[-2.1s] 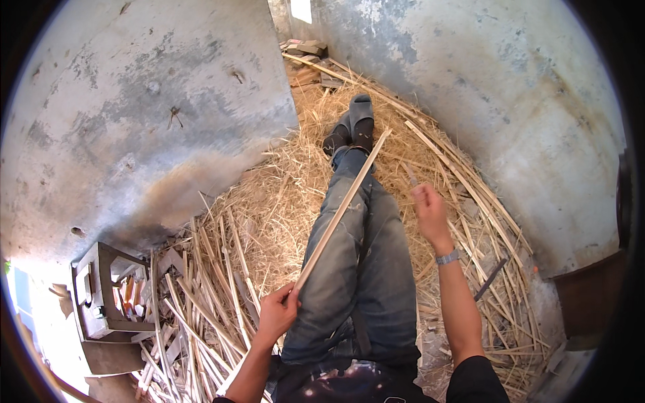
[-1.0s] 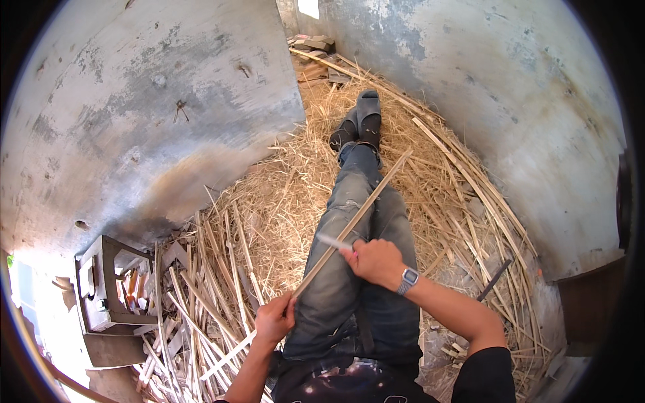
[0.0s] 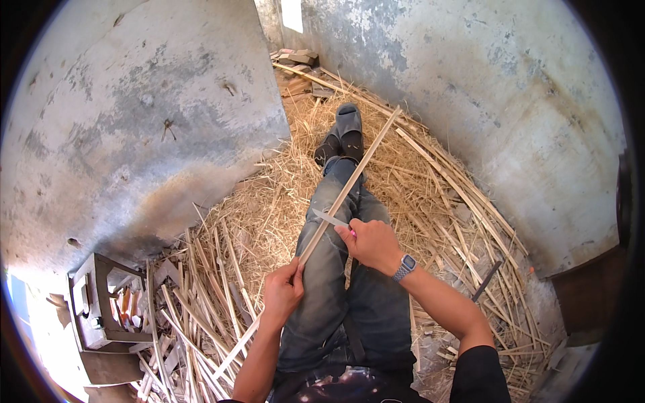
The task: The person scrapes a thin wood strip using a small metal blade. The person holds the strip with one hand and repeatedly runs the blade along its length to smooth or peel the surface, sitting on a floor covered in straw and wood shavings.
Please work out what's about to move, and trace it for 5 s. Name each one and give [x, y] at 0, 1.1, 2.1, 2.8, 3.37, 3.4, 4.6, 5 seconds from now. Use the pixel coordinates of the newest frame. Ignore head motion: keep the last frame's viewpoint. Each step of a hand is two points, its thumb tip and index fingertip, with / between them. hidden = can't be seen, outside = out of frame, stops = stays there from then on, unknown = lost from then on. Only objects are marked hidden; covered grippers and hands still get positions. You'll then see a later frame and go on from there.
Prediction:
long thin wood strip: [319, 232] [307, 243] [307, 249] [307, 248] [308, 244] [308, 244] [319, 230] [324, 223]
small metal knife: [338, 223] [340, 197] [366, 172] [395, 145] [362, 171] [361, 172] [345, 197] [334, 216]
left hand: [300, 267]/[299, 261] [278, 289]/[278, 284] [275, 292]/[275, 285] [273, 289]/[274, 283] [278, 288]/[278, 281] [277, 289]/[278, 281] [301, 261]/[299, 254] [312, 251]/[308, 241]
right hand: [339, 229]/[358, 239] [352, 189]/[371, 200] [369, 181]/[384, 194] [396, 155]/[397, 168] [369, 175]/[370, 188] [370, 174]/[371, 186] [355, 197]/[360, 209] [343, 219]/[350, 231]

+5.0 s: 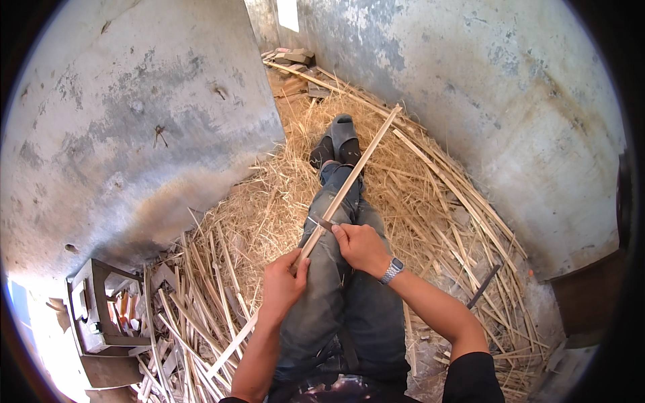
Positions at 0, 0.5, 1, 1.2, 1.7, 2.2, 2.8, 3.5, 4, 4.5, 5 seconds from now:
small metal knife: [326, 225] [364, 176] [342, 198] [326, 220] [357, 195] [346, 201] [324, 241] [321, 238] [377, 180] [352, 192] [330, 242]
left hand: [304, 261]/[300, 251] [279, 290]/[277, 284] [302, 265]/[300, 258] [302, 263]/[299, 255] [295, 273]/[297, 261] [296, 274]/[298, 266] [305, 262]/[304, 262] [302, 265]/[304, 259] stops
right hand: [336, 228]/[343, 240] [367, 187]/[368, 201] [351, 207]/[354, 221] [339, 223]/[343, 237] [365, 200]/[367, 215] [353, 206]/[355, 218] [330, 243]/[338, 256] [317, 250]/[325, 250] [381, 182]/[378, 195] [357, 199]/[359, 209] [338, 244]/[345, 254]

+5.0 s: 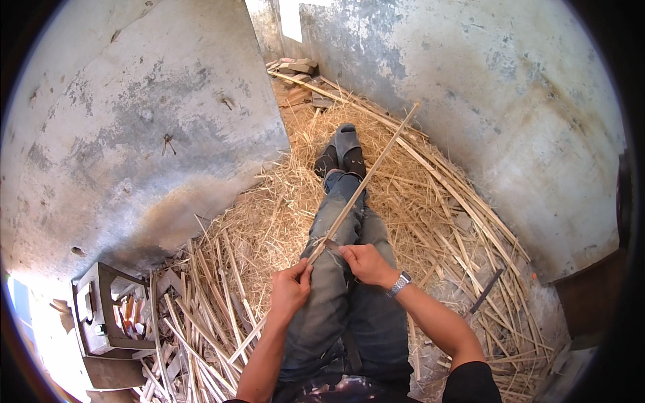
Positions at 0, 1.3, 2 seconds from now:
small metal knife: [334, 247] [385, 171] [328, 251]
right hand: [341, 249]/[348, 258] [388, 178]/[388, 191] [338, 253]/[344, 267]

